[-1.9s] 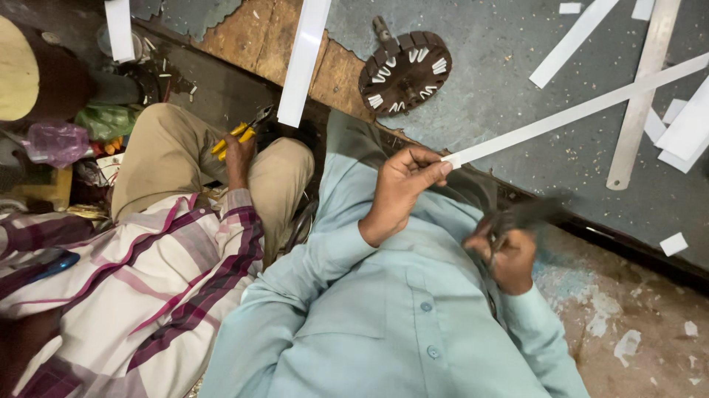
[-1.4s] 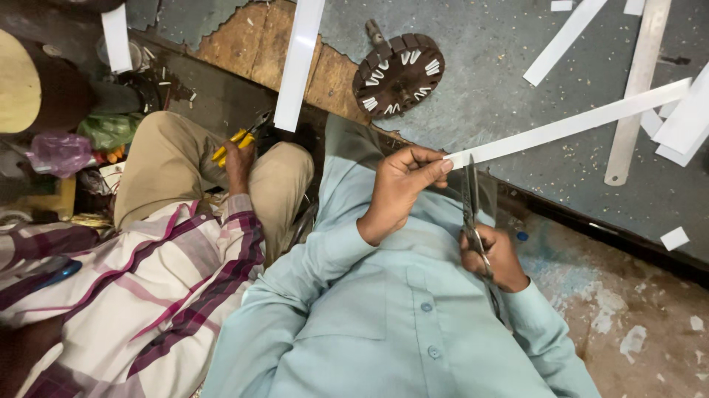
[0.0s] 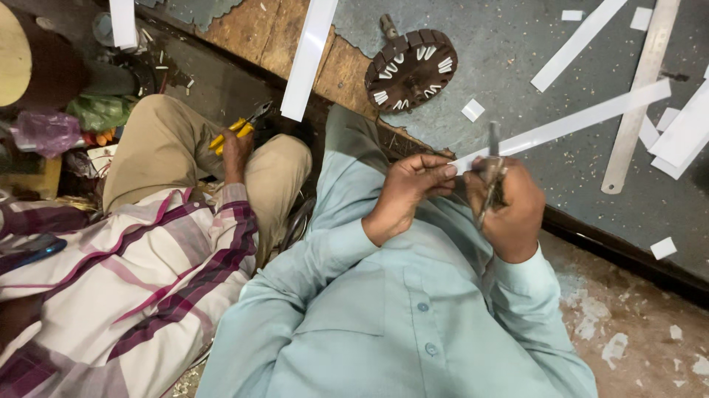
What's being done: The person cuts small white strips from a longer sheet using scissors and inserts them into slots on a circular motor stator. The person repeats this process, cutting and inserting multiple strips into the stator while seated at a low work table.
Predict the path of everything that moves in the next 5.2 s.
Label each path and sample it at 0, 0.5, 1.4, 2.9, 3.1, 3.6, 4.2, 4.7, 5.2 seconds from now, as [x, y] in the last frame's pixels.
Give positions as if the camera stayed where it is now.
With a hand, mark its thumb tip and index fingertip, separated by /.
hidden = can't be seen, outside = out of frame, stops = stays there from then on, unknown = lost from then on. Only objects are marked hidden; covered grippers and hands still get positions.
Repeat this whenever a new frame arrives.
large metal scissors: [491, 177] [479, 227] [464, 220] [479, 216] [469, 220] [460, 219] [548, 141] [556, 194] [471, 218]
long white insulation strip: [561, 128] [574, 144] [573, 126] [560, 123] [558, 131] [553, 128] [566, 115] [547, 137] [554, 147]
left hand: [448, 169]/[451, 165] [443, 165]/[449, 157] [446, 167]/[450, 160] [434, 163]/[438, 157] [441, 164]/[442, 160] [441, 165]/[443, 161] [443, 168]/[449, 159] [445, 172]/[449, 165] [452, 170]/[454, 166]
right hand: [468, 178]/[483, 173] [458, 258]/[468, 252] [448, 251]/[454, 253] [453, 237]/[460, 237] [456, 251]/[459, 244] [448, 248]/[456, 252] [499, 145]/[516, 144] [485, 199]/[495, 202] [456, 255]/[460, 246]

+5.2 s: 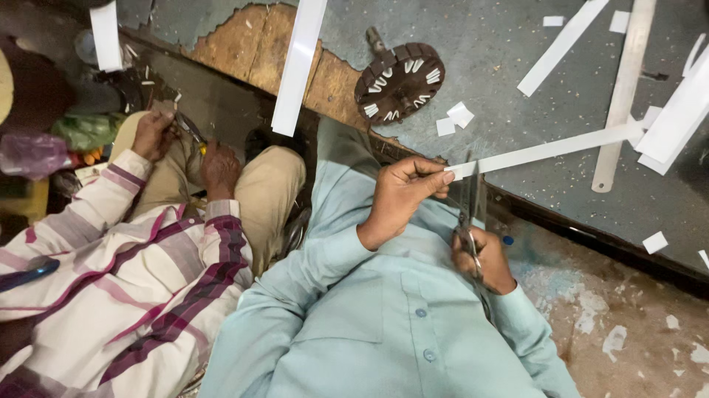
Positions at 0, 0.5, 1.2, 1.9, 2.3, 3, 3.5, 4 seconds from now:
large metal scissors: [466, 221] [460, 222] [492, 171] [466, 228] [459, 221] [504, 163] [475, 219] [461, 218]
long white insulation strip: [545, 150] [537, 145] [517, 143] [538, 153] [532, 146] [521, 144] [511, 144] [522, 152]
small white insulation piece: [453, 174] [448, 171] [445, 172] [452, 168] [449, 169] [440, 174] [435, 164] [450, 165]
left hand: [445, 176]/[447, 172] [440, 173]/[444, 170] [436, 176]/[439, 172] [442, 170]/[446, 166] [440, 171]/[443, 167] [432, 174]/[437, 170] [424, 169]/[430, 161] [440, 169]/[445, 162]
right hand: [454, 258]/[458, 249] [450, 254]/[455, 255] [463, 176]/[479, 174] [451, 255]/[454, 249] [447, 253]/[455, 255] [473, 167]/[492, 170] [450, 239]/[466, 241] [446, 252]/[450, 245]

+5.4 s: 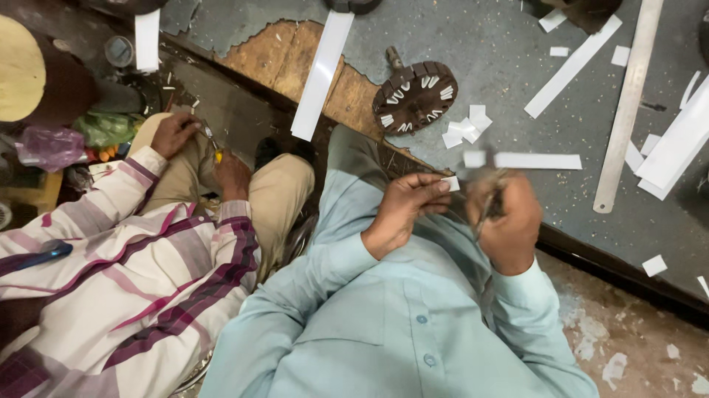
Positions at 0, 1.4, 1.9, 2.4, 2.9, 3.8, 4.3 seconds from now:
large metal scissors: [490, 186] [487, 190] [495, 239] [463, 235] [464, 238] [519, 218] [486, 189]
long white insulation strip: [523, 160] [501, 174] [499, 170] [518, 174] [511, 175] [523, 160] [495, 173]
small white insulation piece: [450, 184] [438, 189] [438, 178] [457, 182] [453, 183] [452, 158] [450, 190]
left hand: [441, 186]/[447, 182] [431, 189]/[435, 185] [428, 181]/[433, 177] [448, 183]/[450, 180] [446, 184]/[450, 180] [444, 164]/[447, 144] [442, 189]/[445, 188]
right hand: [471, 190]/[484, 184] [472, 198]/[489, 193] [461, 251]/[474, 253] [452, 271]/[456, 265] [454, 274]/[458, 272] [474, 235]/[480, 236] [465, 194]/[483, 192]

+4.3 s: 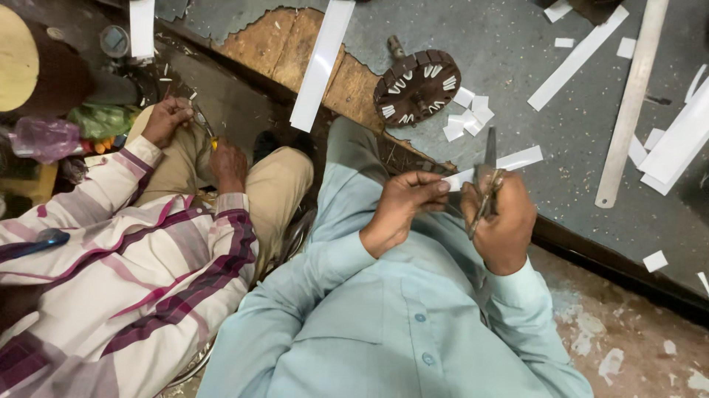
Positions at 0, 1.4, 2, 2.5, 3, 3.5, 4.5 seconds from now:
large metal scissors: [487, 182] [463, 224] [522, 205] [514, 165] [512, 188] [467, 225] [534, 168]
long white insulation strip: [496, 167] [504, 167] [518, 156] [518, 156] [486, 170] [500, 172] [509, 157]
small white insulation piece: [451, 184] [458, 176] [455, 152] [447, 172] [453, 182] [460, 180] [451, 177]
left hand: [443, 183]/[446, 181] [449, 177]/[453, 173] [450, 155]/[454, 134] [440, 176]/[444, 151] [445, 185]/[448, 180] [452, 181]/[455, 175] [443, 175]/[449, 170]
right hand: [466, 187]/[484, 185] [450, 255]/[455, 257] [479, 224]/[482, 224] [487, 177]/[502, 175] [475, 195]/[489, 189] [455, 261]/[456, 252] [501, 167]/[513, 172]

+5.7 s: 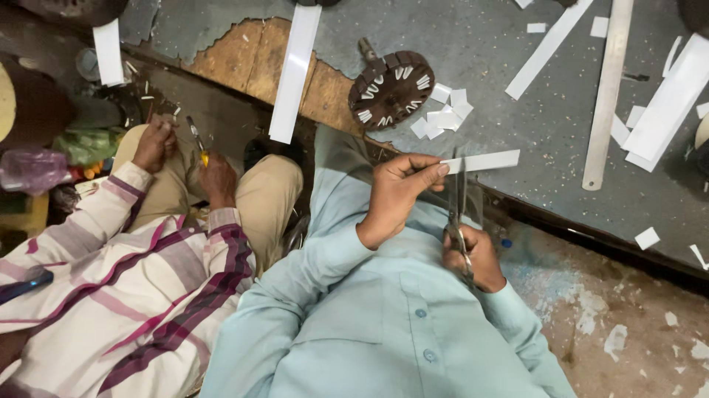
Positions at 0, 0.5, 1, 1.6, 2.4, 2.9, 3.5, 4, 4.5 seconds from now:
large metal scissors: [456, 219] [458, 223] [538, 155] [547, 181] [572, 158] [468, 220] [469, 216] [504, 155] [543, 168]
long white insulation strip: [482, 161] [480, 159] [505, 120] [486, 177] [479, 184] [486, 172] [503, 138] [503, 138] [466, 198]
small white insulation piece: [449, 167] [447, 170] [448, 167] [461, 182] [453, 185] [462, 174] [457, 168] [445, 188] [455, 194]
left hand: [440, 170]/[443, 164] [439, 172]/[441, 169] [440, 169]/[445, 146] [452, 196]/[464, 184] [444, 188]/[449, 181] [453, 176]/[456, 170] [451, 168]/[454, 164] [438, 189]/[449, 176] [445, 191]/[451, 183]
right hand: [446, 256]/[450, 248] [447, 255]/[453, 257] [493, 157]/[501, 157] [500, 184]/[515, 175] [510, 185]/[509, 183] [455, 257]/[455, 247] [455, 249]/[459, 253] [505, 171]/[519, 166] [490, 202]/[496, 193]

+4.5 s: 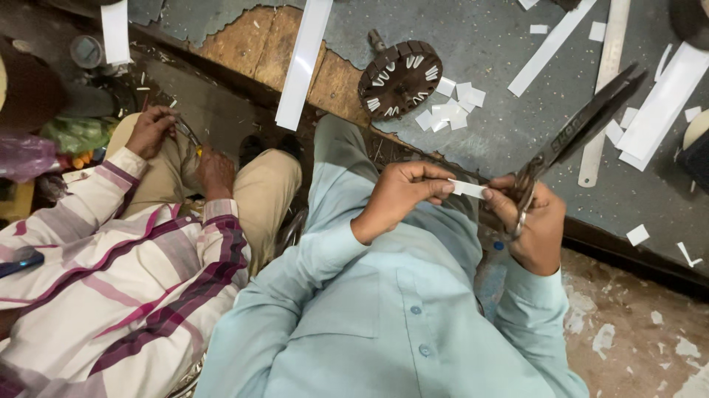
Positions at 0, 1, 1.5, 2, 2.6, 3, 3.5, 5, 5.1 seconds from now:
large metal scissors: [543, 163] [478, 214] [478, 208] [587, 166] [582, 157] stops
long white insulation strip: [469, 189] [490, 165] [496, 157] [585, 78] stops
small white insulation piece: [455, 188] [475, 167] [480, 160] [472, 125] [423, 167] [399, 135] [411, 65] hidden hidden
left hand: [447, 185]/[452, 178] [465, 168]/[468, 162] [472, 160]/[474, 156] [473, 130]/[459, 118] [413, 165]/[420, 156] [392, 129]/[396, 114] [392, 76]/[400, 46] [394, 138]/[398, 122] [404, 148]/[406, 132]
right hand: [491, 196]/[496, 188] [457, 247]/[458, 241] [455, 240]/[461, 246] [579, 215]/[590, 202] [437, 170]/[436, 162] [412, 144]/[413, 126] [420, 69]/[429, 67] [427, 124]/[434, 112] [440, 124]/[442, 117]

